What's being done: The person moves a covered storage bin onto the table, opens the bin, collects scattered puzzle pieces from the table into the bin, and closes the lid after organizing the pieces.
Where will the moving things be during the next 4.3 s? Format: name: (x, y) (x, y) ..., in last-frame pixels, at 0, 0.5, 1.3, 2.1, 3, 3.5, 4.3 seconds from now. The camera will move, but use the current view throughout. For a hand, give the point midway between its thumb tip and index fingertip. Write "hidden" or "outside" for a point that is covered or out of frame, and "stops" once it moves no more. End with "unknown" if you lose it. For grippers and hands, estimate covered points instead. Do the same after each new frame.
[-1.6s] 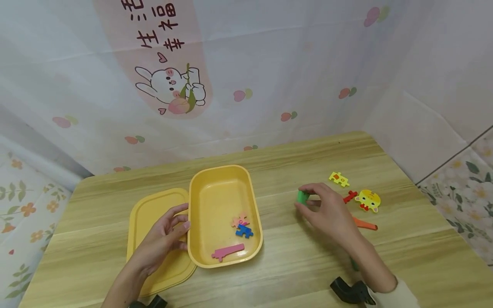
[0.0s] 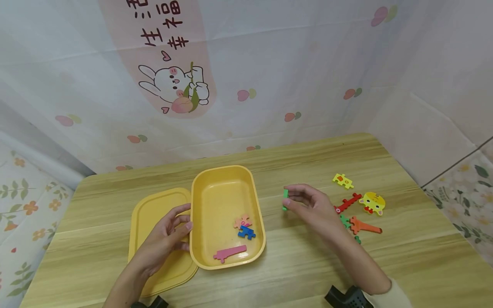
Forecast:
small light green puzzle piece: (286, 199) (280, 199) (271, 202) (262, 207) (253, 213) (251, 221) (250, 228)
right hand: (286, 195) (282, 194) (273, 198) (263, 204) (250, 217) (247, 225) (245, 228)

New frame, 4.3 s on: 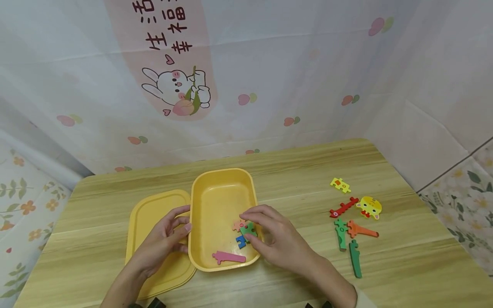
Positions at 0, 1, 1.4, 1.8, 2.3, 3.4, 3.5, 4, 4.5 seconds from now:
long dark green puzzle piece: (355, 258) (355, 258) (355, 258) (355, 258) (355, 258) (359, 255) (360, 255) (364, 256) (365, 252)
right hand: (244, 230) (267, 224) (284, 229) (304, 232) (328, 239) (352, 250) (354, 250) (358, 252) (359, 246)

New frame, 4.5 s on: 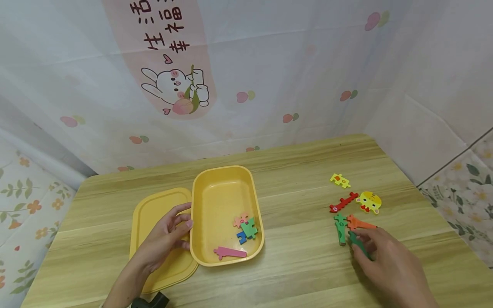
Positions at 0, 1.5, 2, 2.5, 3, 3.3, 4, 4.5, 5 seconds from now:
long dark green puzzle piece: (360, 245) (322, 211) (308, 207) (299, 207) (286, 201) (278, 201) (267, 204) (257, 211) (249, 217)
right hand: (358, 241) (324, 208) (310, 202) (301, 201) (288, 195) (281, 194) (269, 199) (257, 207) (248, 219)

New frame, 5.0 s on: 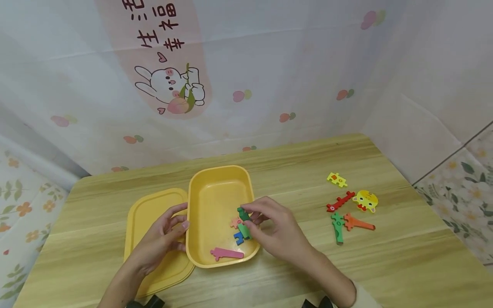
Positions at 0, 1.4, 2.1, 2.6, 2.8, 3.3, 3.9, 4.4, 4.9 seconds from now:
long dark green puzzle piece: (246, 217) (219, 244) stops
right hand: (245, 219) (256, 214) (274, 208) (281, 210) (288, 209) (300, 208) (322, 209) (329, 210) (337, 210)

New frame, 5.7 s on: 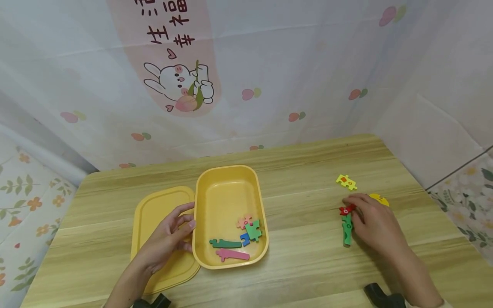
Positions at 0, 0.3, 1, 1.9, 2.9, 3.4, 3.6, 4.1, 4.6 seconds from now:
long red puzzle piece: (350, 209) (348, 209) (338, 208) (342, 202) (336, 194) (327, 188) (326, 188) (319, 191) (311, 196)
right hand: (352, 207) (350, 210) (340, 211) (343, 203) (337, 191) (330, 186) (328, 186) (321, 188) (314, 186)

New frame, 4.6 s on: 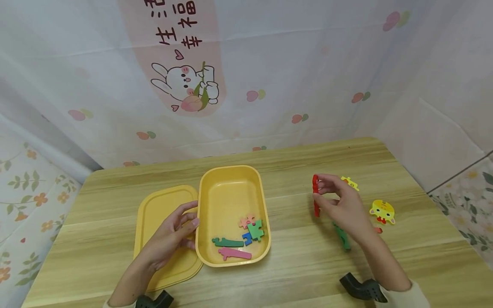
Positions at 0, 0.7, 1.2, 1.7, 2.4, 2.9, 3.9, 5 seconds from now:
long red puzzle piece: (316, 195) (299, 196) (292, 195) (284, 197) (273, 200) (263, 203) (234, 224) (230, 220)
right hand: (317, 187) (301, 187) (294, 184) (286, 186) (274, 188) (263, 193) (237, 226) (252, 223)

